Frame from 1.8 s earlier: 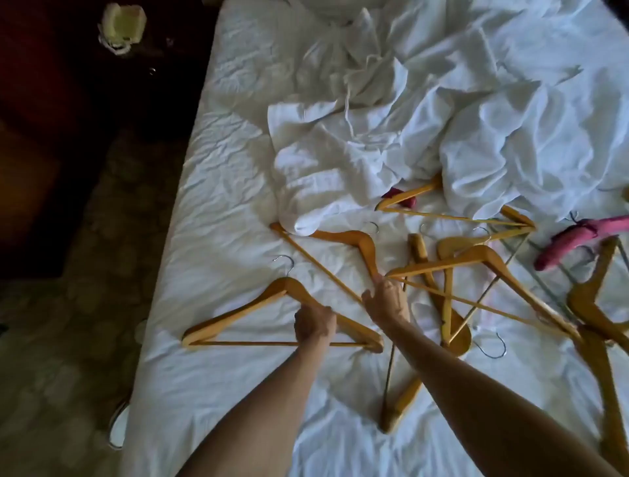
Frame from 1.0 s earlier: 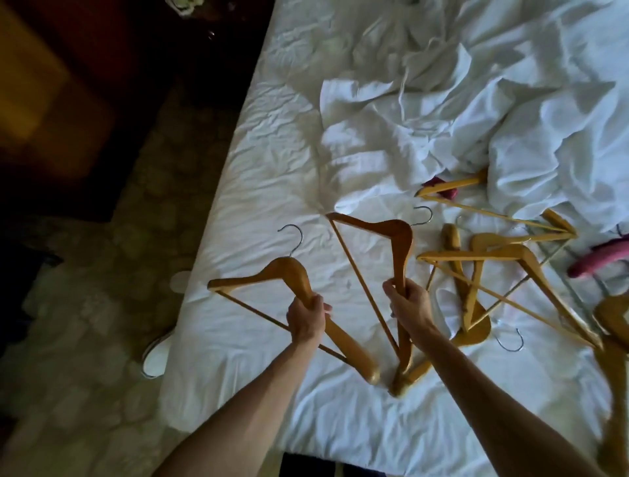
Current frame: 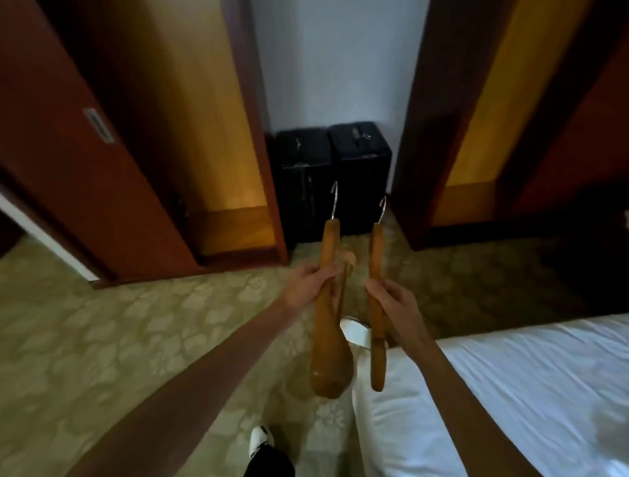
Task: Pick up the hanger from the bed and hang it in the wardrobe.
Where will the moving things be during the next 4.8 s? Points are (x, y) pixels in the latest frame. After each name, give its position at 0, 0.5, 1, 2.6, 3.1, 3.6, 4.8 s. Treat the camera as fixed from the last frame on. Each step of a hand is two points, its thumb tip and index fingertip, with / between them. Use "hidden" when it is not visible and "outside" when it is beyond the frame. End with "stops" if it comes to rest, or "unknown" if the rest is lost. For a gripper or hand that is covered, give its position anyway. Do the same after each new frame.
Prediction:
wide-shouldered wooden hanger: (329, 251) (159, 141) (139, 36) outside outside outside hidden
slim wooden hanger: (376, 252) (204, 141) (162, 26) hidden hidden outside hidden
left hand: (340, 267)/(339, 289) (174, 153)/(176, 172) (152, 41)/(159, 58) outside outside outside (202, 286)/(197, 285)
right hand: (367, 280)/(364, 301) (203, 164)/(205, 178) (164, 42)/(169, 59) unknown

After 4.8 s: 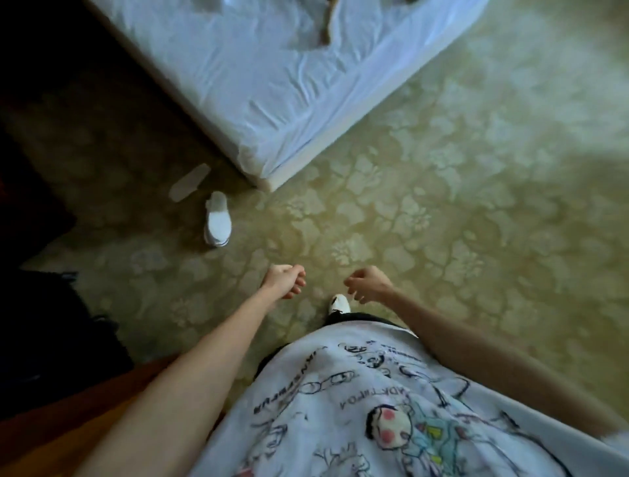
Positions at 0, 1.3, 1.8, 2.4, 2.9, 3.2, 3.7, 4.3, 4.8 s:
left hand: (301, 271)/(305, 278) outside/(472, 6) outside outside outside outside outside outside outside
right hand: (349, 284)/(350, 292) (520, 44)/(514, 47) outside outside outside outside outside outside outside

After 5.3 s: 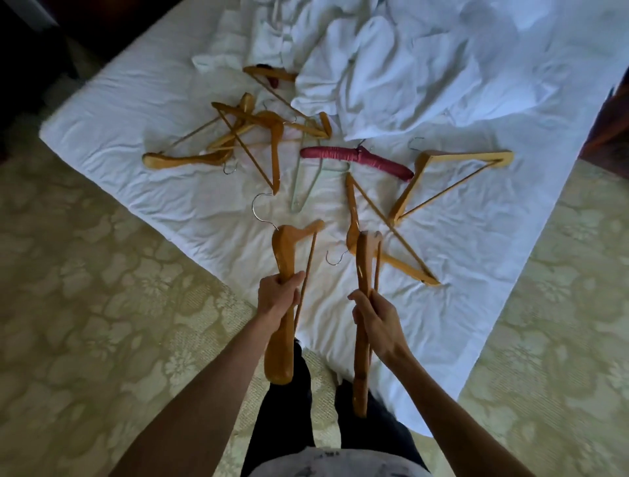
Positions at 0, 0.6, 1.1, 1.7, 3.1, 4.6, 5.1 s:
wide-shouldered wooden hanger: (284, 246) (49, 263) outside outside outside outside outside
slim wooden hanger: (366, 254) (142, 209) outside outside outside hidden hidden
left hand: (303, 273)/(300, 294) (90, 290)/(108, 308) outside outside outside outside outside
right hand: (354, 293)/(350, 306) (141, 250)/(170, 275) outside outside outside unknown

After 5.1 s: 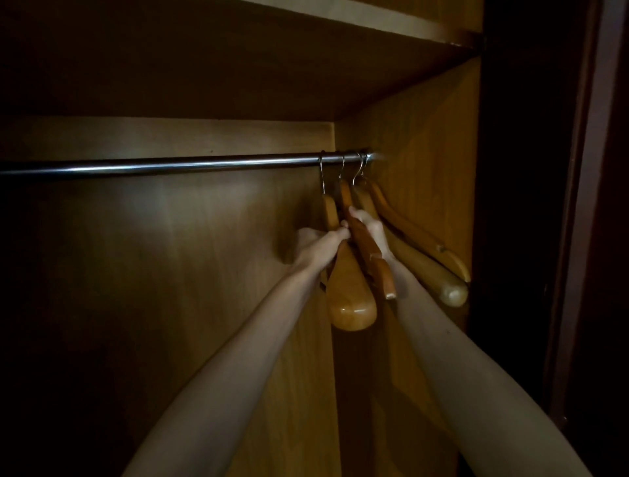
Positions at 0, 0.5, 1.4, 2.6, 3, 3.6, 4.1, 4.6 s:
wide-shouldered wooden hanger: (332, 220) (348, 238) hidden hidden hidden hidden hidden hidden
left hand: (354, 228)/(349, 243) (338, 258)/(343, 270) outside unknown

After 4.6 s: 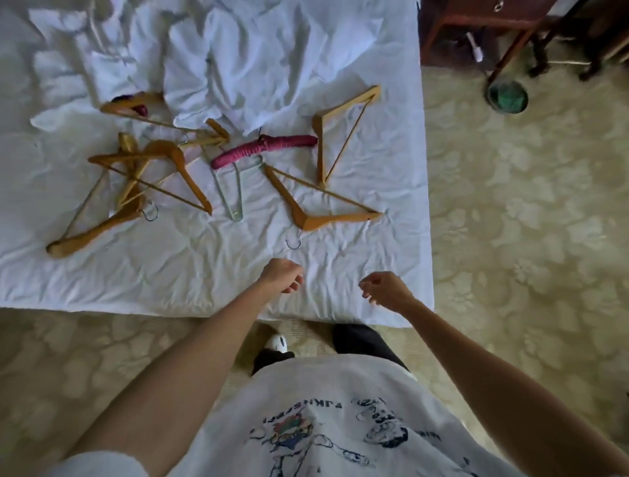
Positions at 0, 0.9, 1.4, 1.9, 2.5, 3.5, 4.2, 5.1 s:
slim wooden hanger: (306, 222) (305, 225) (290, 209) (261, 167) (110, 293) outside outside hidden
wide-shouldered wooden hanger: (319, 122) (317, 119) (326, 125) (292, 132) (106, 237) outside hidden hidden
left hand: (300, 273)/(303, 278) (324, 212)/(331, 227) (313, 209)/(319, 216) (280, 174)/(289, 185) (142, 292)/(160, 294) outside outside unknown
right hand: (365, 287)/(363, 292) (314, 158)/(324, 152) (336, 161)/(341, 158) (310, 167)/(317, 179) (162, 278)/(185, 278) outside unknown

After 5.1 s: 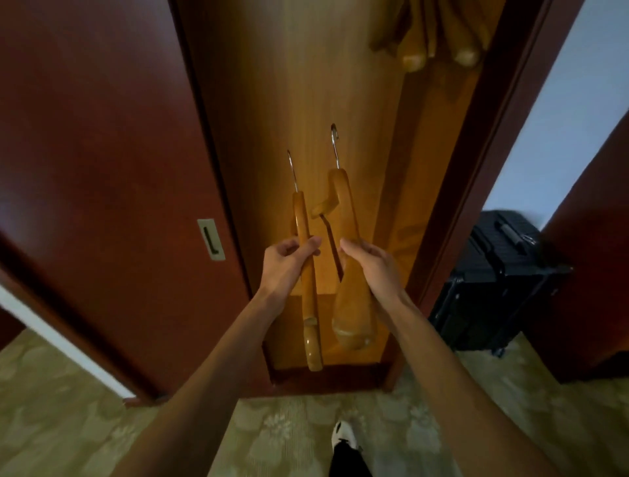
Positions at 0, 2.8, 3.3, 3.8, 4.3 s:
slim wooden hanger: (301, 218) outside hidden hidden hidden
wide-shouldered wooden hanger: (344, 202) (407, 7) hidden hidden hidden
left hand: (320, 237)/(320, 252) (391, 0)/(395, 15) (367, 168)/(361, 172) (355, 322)/(347, 324) outside
right hand: (341, 238)/(334, 245) (398, 71)/(407, 74) (378, 195)/(376, 193) (353, 335)/(353, 338) outside

